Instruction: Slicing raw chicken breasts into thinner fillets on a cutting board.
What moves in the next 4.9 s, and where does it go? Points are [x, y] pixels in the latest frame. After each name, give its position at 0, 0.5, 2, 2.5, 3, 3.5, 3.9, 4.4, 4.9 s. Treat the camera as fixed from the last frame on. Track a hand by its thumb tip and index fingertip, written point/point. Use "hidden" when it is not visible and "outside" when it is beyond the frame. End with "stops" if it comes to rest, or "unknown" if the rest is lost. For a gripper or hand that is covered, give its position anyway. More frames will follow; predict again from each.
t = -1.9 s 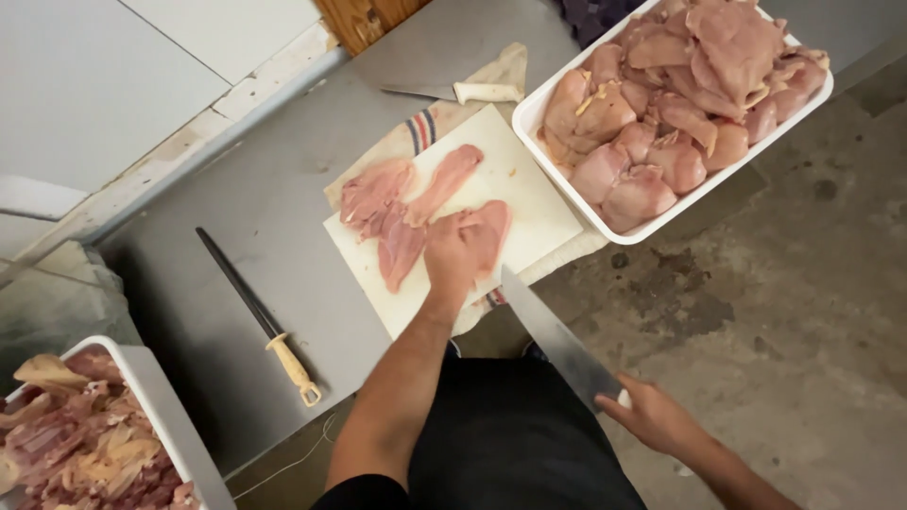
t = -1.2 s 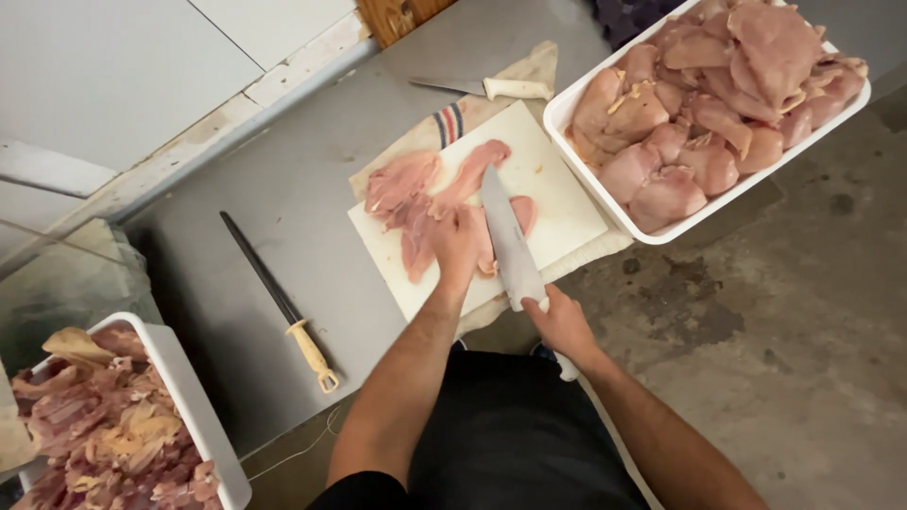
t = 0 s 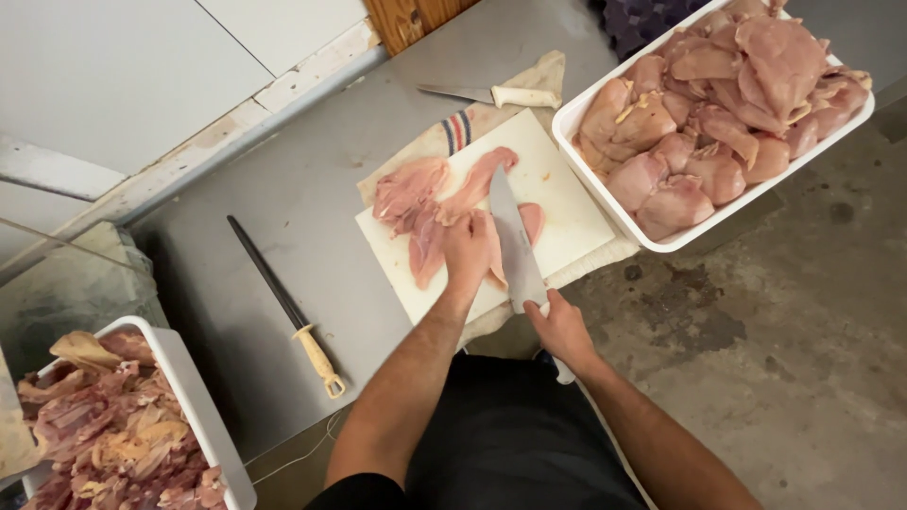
large white-handled chef's knife: [526, 278] [535, 283] [524, 325] [552, 339] [580, 329] [596, 313] [610, 328] [552, 270] [548, 276]
thick raw chicken breast: [502, 238] [520, 230] [508, 240] [508, 240] [508, 240] [515, 244] [535, 215] [514, 243] [514, 238]
thin oval chicken slice: hidden hidden [449, 248] [459, 168] [480, 181] stops
left hand: [479, 212]/[483, 229] [550, 243]/[508, 210] [435, 230]/[428, 205] [453, 132]/[465, 151] [482, 189]/[480, 167] [519, 245]/[522, 240] [525, 218]/[524, 209] [506, 247]/[494, 230] [540, 266]/[514, 224]
right hand: [523, 304]/[541, 312] [525, 306]/[544, 311] [535, 364]/[553, 365] [557, 392]/[579, 405] [582, 368]/[591, 383] [596, 337]/[605, 351] [614, 363]/[622, 381] [544, 290]/[558, 308] [536, 300]/[549, 320]

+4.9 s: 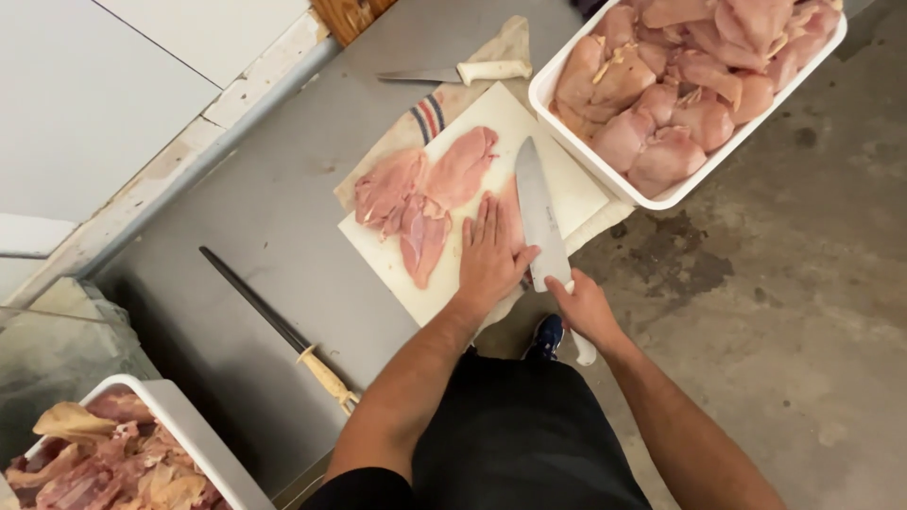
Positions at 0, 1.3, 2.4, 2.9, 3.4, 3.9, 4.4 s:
large white-handled chef's knife: [548, 254] [537, 313] [551, 322] [637, 361] [646, 357] [640, 355] [660, 356]
thick raw chicken breast: [507, 221] [521, 223] [514, 226] [515, 216] [492, 156] [485, 170] [490, 169]
long thin chicken fillet: [465, 163] [465, 163] [465, 163] [465, 163] [465, 163] [487, 180] [491, 177]
thin oval chicken slice: [459, 170] [459, 170] [459, 170] [459, 170] [469, 176] [480, 182] [485, 179]
left hand: [538, 245]/[503, 206] [540, 253]/[497, 209] [474, 237]/[462, 226] [516, 239]/[525, 233] [519, 151]/[518, 163] [476, 157]/[461, 158] [486, 174]/[491, 165]
right hand: [541, 280]/[557, 298] [534, 339]/[549, 349] [560, 342]/[564, 342] [644, 387]/[654, 407] [654, 384]/[654, 401] [650, 385]/[651, 399] [672, 386]/[670, 383]

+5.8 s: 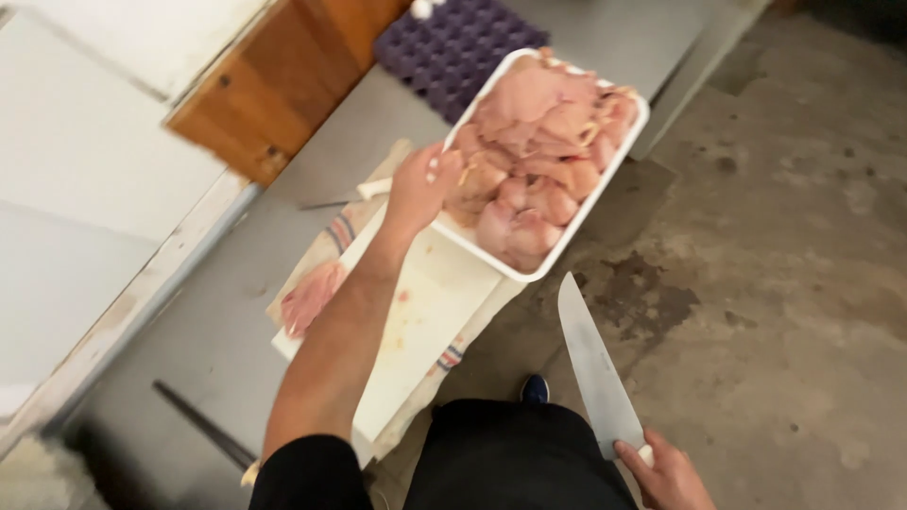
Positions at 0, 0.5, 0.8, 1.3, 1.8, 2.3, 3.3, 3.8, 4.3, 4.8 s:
large white-handled chef's knife: [611, 408] [539, 381] [525, 395] [529, 395] [505, 403] [411, 361] [455, 415] [519, 445] [633, 437] [663, 406]
tapered dark pink chicken piece: hidden [336, 332] [342, 319] [369, 319] [387, 310] [384, 314] [372, 314] [369, 324] [371, 320] [372, 317]
small chicken strip: hidden hidden hidden hidden hidden hidden [383, 302] [390, 305] [517, 159] [554, 79]
left hand: [455, 157]/[456, 154] [336, 330]/[323, 326] [353, 311]/[351, 318] [374, 337]/[385, 333] [374, 299]/[372, 288] [376, 312]/[369, 295] [365, 312]/[361, 296] [388, 302]/[388, 320] [531, 179]/[536, 176] [431, 150]/[422, 144]
right hand: [618, 442]/[628, 455] [556, 414]/[568, 420] [538, 427]/[552, 435] [541, 428]/[553, 439] [516, 440]/[531, 449] [422, 396]/[429, 347] [481, 470]/[472, 416] [536, 505]/[546, 440] [643, 494]/[668, 442] [677, 464]/[698, 410]

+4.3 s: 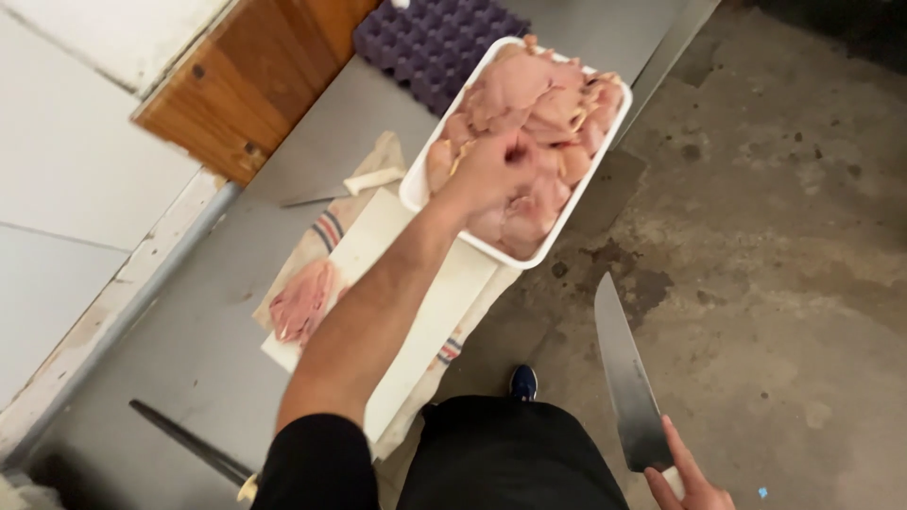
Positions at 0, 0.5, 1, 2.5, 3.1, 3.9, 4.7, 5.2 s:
large white-handled chef's knife: [638, 418] [663, 386] [565, 343] [413, 338] [411, 339] [435, 366] [447, 372] [457, 373]
tapered dark pink chicken piece: [368, 322] [369, 319] [369, 315] [381, 334] [380, 343] stops
small chicken strip: [516, 150] [546, 70] stops
left hand: [532, 169]/[537, 165] [422, 146]/[412, 140] [348, 287]/[355, 297] [351, 312]/[346, 303] [414, 332]/[357, 313] [421, 332]/[362, 313] stops
right hand: [651, 471]/[671, 420] [681, 439]/[696, 387] [597, 384]/[589, 331] [432, 365]/[428, 325] [432, 371]/[427, 329] [458, 395]/[443, 350] [476, 396]/[454, 355] [491, 392]/[464, 359]

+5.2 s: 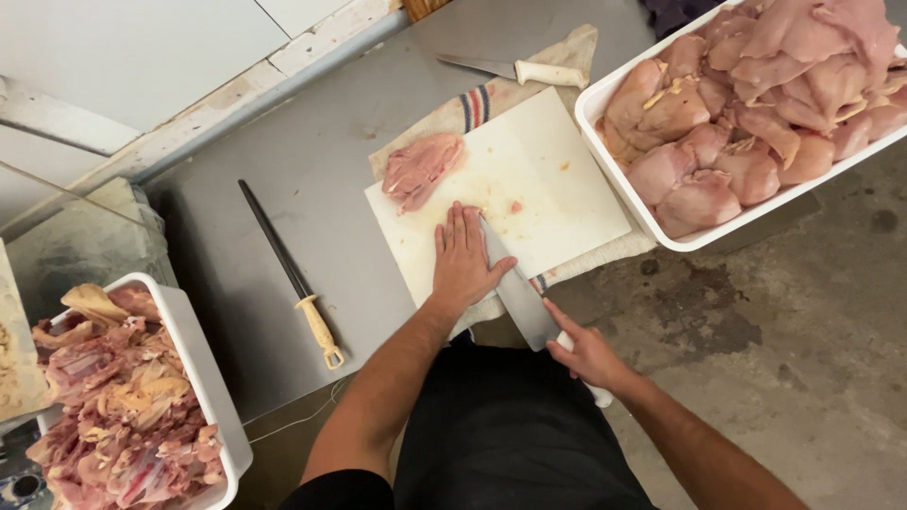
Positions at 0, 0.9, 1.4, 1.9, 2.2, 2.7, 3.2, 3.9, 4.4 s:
large white-handled chef's knife: [529, 312] [572, 370] [528, 318] [507, 285] [519, 297] [594, 383] [672, 412] [712, 424] [694, 405]
tapered dark pink chicken piece: [475, 246] [477, 241] [469, 245] [470, 244] [471, 242] [469, 241] [475, 240] [829, 44] [829, 44]
left hand: [518, 262]/[469, 211] [479, 225]/[477, 218] [461, 239]/[462, 214] [461, 235]/[457, 212] [460, 234]/[454, 212] [455, 225]/[452, 229] [476, 225]/[474, 229] outside [780, 26]/outside
right hand: [552, 346]/[543, 303] [595, 404]/[589, 358] [544, 354]/[541, 307] [523, 318]/[522, 273] [538, 330]/[531, 281] [621, 413]/[605, 364] [699, 455]/[695, 403] [720, 472]/[748, 433] [707, 450]/[724, 403]

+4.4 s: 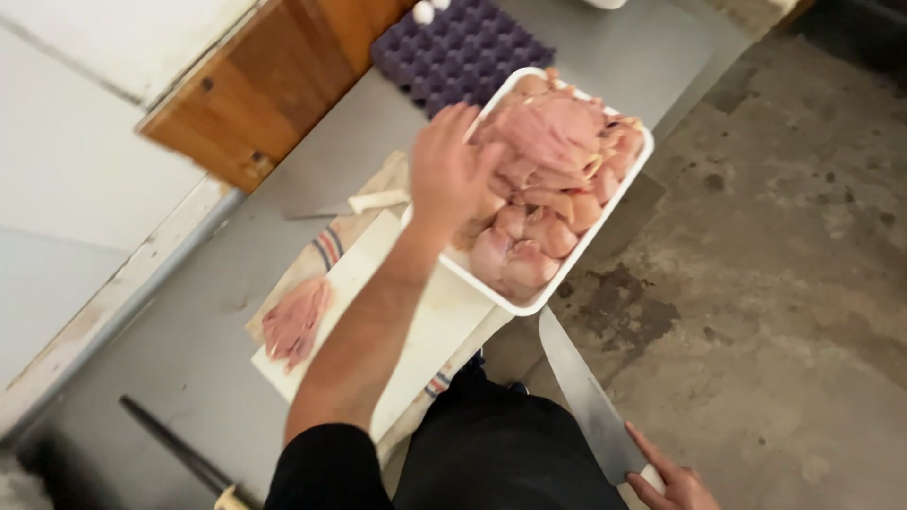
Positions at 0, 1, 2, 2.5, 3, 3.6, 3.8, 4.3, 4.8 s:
large white-handled chef's knife: [608, 435] [564, 464] [471, 448] [451, 422] [407, 405] [416, 408] [388, 379] [373, 360] [375, 380]
ragged pink chicken piece: [295, 320] [316, 339] [322, 359] stops
left hand: [498, 145]/[475, 111] [315, 345]/[319, 349] [365, 378]/[368, 359] [363, 371]/[358, 356] stops
right hand: [632, 474]/[631, 421] [594, 493]/[578, 440] [507, 495]/[494, 444] [494, 478]/[473, 442] [440, 446]/[415, 410] [456, 449]/[427, 417] [430, 417]/[398, 386] [408, 398]/[385, 364] [429, 412]/[385, 390]

